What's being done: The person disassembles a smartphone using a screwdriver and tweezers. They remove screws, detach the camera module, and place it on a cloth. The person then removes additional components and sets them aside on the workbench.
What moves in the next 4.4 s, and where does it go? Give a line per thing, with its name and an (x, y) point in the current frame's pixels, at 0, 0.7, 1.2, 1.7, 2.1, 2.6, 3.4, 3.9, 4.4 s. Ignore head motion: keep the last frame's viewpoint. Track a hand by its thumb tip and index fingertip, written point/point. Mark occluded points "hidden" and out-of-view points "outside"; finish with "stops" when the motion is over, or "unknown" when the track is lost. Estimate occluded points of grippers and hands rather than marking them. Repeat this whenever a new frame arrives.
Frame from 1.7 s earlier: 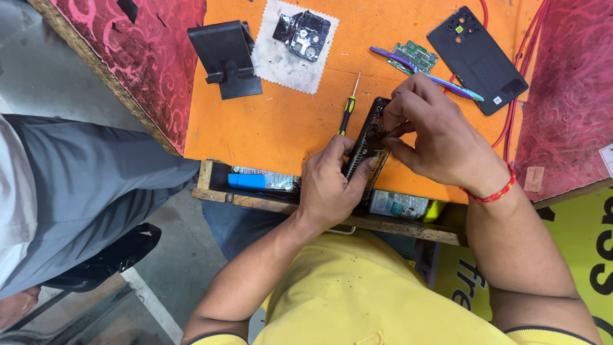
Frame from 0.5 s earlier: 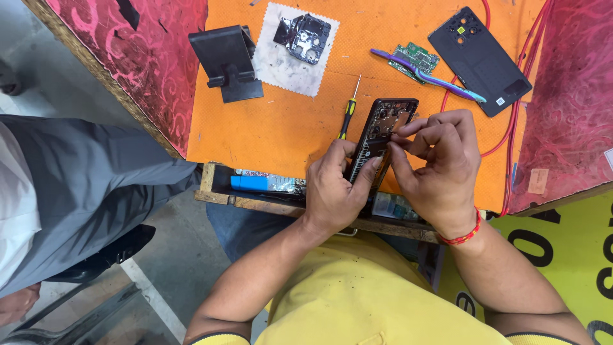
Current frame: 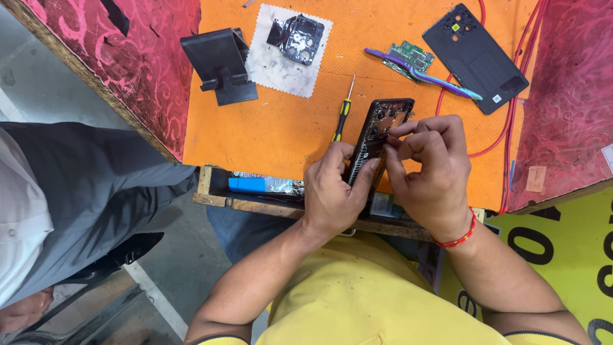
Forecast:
opened black smartphone: (375, 151) (375, 146) (372, 151) (373, 147) (370, 158) (369, 150) (369, 145) (283, 147) (317, 158)
yellow and black screwdriver: (345, 110) (345, 110) (345, 110) (345, 110) (345, 110) (345, 110) (345, 110) (345, 110) (393, 158)
large square camera module with round lens: hidden hidden hidden hidden hidden hidden hidden (261, 107) (300, 118)
left hand: (374, 159)/(357, 157) (376, 160)/(360, 151) (374, 161)/(361, 152) (376, 159)/(362, 149) (366, 164)/(360, 147) (364, 152)/(365, 134) (366, 152)/(362, 133) (281, 157)/(272, 143) (302, 168)/(297, 154)
right hand: (390, 145)/(405, 148) (388, 144)/(401, 142) (393, 148)/(404, 132) (386, 143)/(404, 138) (400, 146)/(407, 138) (392, 143)/(395, 141) (397, 148)/(403, 126) (361, 152)/(346, 131) (396, 152)/(395, 140)

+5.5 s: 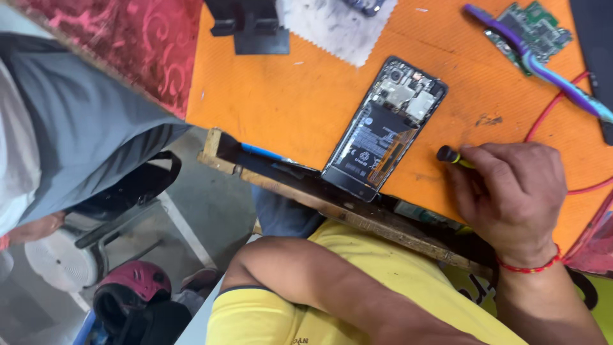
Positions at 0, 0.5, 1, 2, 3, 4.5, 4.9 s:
opened black smartphone: (385, 128) (385, 128) (385, 128) (378, 128) (389, 143) (385, 147) (384, 146)
yellow and black screwdriver: (466, 161) (454, 162) (471, 184) (427, 195) (436, 223) stops
right hand: (451, 160)/(467, 154) (442, 162)/(458, 152) (458, 169)/(471, 160) (422, 176)/(443, 161) (417, 127)/(400, 111) (420, 129)/(425, 119) (417, 127)/(424, 119)

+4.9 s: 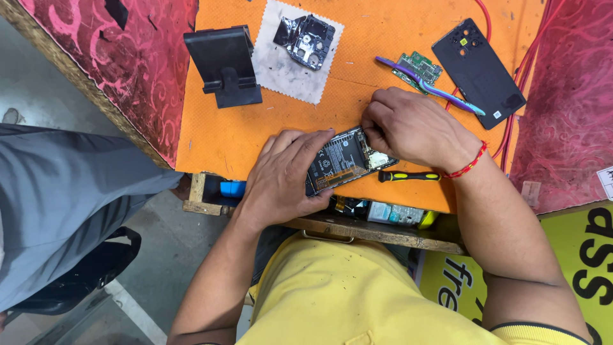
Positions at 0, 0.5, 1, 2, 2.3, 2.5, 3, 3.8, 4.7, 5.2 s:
opened black smartphone: (345, 158) (349, 158) (350, 156) (348, 159) (346, 158) (349, 161) (356, 161) (359, 165) (351, 168) (351, 156)
tiny black camera module: hidden (340, 96) (292, 74) (284, 75) stops
large square camera module with round lens: (374, 127) (374, 127) (374, 127) (374, 127) (374, 127) (370, 126) (372, 129) (377, 135) (363, 128) (356, 124)
left hand: (327, 193)/(330, 129) (327, 193)/(328, 130) (327, 193)/(329, 130) (346, 189)/(332, 144) (353, 189)/(329, 140) (357, 191)/(332, 142) (358, 191)/(340, 151) (360, 190)/(350, 162) (357, 187)/(324, 155) (357, 190)/(338, 157)
right hand: (369, 133)/(372, 127) (347, 94)/(349, 86) (298, 68)/(303, 61) (396, 152)/(403, 135) (390, 143)/(399, 121) (385, 142)/(396, 119) (383, 145)/(400, 128) (386, 149)/(407, 125) (380, 137)/(382, 128) (388, 136)/(390, 125)

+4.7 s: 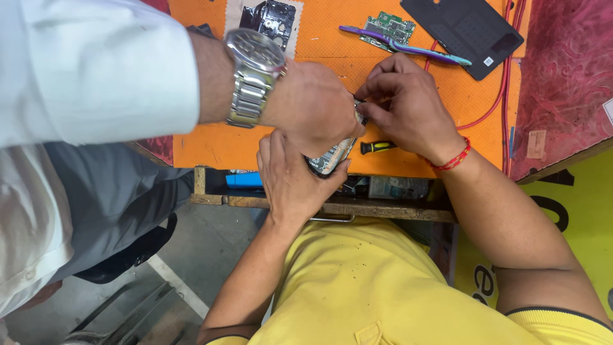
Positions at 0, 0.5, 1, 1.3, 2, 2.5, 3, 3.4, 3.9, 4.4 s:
opened black smartphone: (338, 144) (336, 131) (331, 128) (330, 129) (335, 135) (330, 129) (327, 131) (326, 130) (335, 130) (336, 130)
small silver camera module: hidden hidden hidden (352, 97) (286, 69) (275, 58) stops
large square camera module with round lens: (341, 101) (338, 98) (338, 98) (338, 98) (338, 98) (338, 98) (338, 98) (339, 97) (339, 97) (296, 69)
left hand: (343, 163)/(303, 135) (343, 166)/(316, 134) (346, 159)/(320, 124) (346, 160)/(320, 123) (345, 163)/(321, 122) (342, 161)/(318, 123) (340, 162)/(315, 122) (342, 161)/(315, 121) (345, 163)/(321, 122) (346, 163)/(320, 122)
right hand: (363, 107)/(363, 97) (370, 105)/(371, 93) (366, 109)/(358, 93) (359, 109)/(353, 92) (295, 72)/(289, 60) (362, 92)/(361, 69) (344, 101)/(335, 75) (344, 102)/(323, 81) (347, 103)/(345, 67) (308, 73)/(311, 44)

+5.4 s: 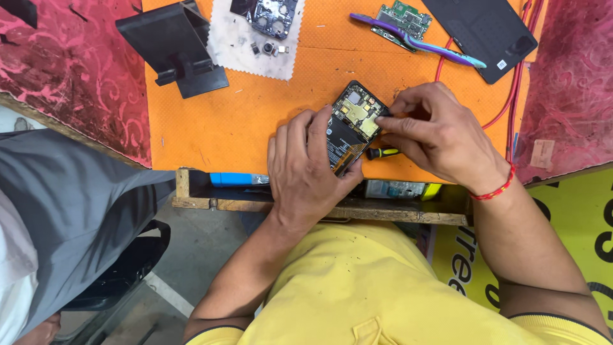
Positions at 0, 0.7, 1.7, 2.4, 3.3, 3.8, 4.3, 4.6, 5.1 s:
opened black smartphone: (349, 127) (349, 130) (361, 132) (348, 128) (346, 132) (354, 127) (382, 111) (368, 120) (365, 156)
yellow and black screwdriver: (389, 151) (389, 151) (389, 151) (454, 110) (437, 117) (434, 121) (429, 118) stops
left hand: (353, 158)/(327, 104) (355, 165)/(328, 107) (347, 143)/(351, 121) (336, 138)/(341, 121) (338, 137)/(340, 118) (332, 155)/(346, 113) (327, 124)/(323, 74) (309, 110)/(325, 78) (341, 157)/(347, 115)
right hand: (391, 141)/(381, 122) (389, 146)/(385, 137) (394, 130)/(392, 107) (442, 125)/(462, 97) (426, 122)/(439, 108) (421, 124)/(438, 107) (401, 133)/(407, 113) (403, 136)/(396, 114) (394, 165)/(371, 154)

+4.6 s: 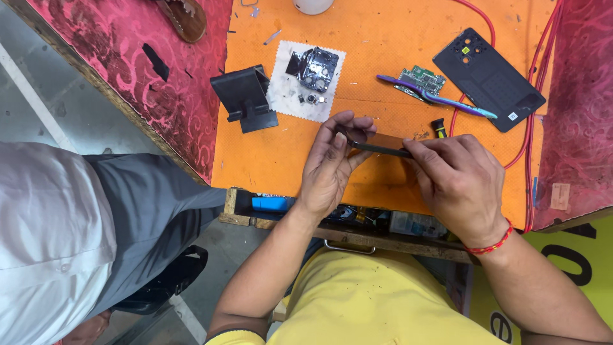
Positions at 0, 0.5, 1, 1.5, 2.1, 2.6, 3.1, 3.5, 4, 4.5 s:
opened black smartphone: (385, 146) (382, 176) (356, 154) (344, 156) (347, 163) (347, 155) (352, 150) (357, 162) (360, 161) (338, 164)
left hand: (338, 136)/(351, 113) (362, 176)/(368, 144) (371, 173)/(358, 128) (379, 170)/(332, 137) (385, 174)/(333, 148) (386, 169)/(338, 143) (368, 163)/(362, 134) (373, 169)/(371, 158) (378, 170)/(375, 157) (348, 180)/(349, 143)
right hand: (415, 160)/(408, 141) (407, 183)/(387, 172) (415, 162)/(416, 157) (394, 190)/(427, 191) (395, 177)/(416, 179) (396, 180)/(415, 170) (384, 206)/(396, 213) (377, 220)/(386, 222) (379, 219)/(389, 221) (368, 211)/(389, 218)

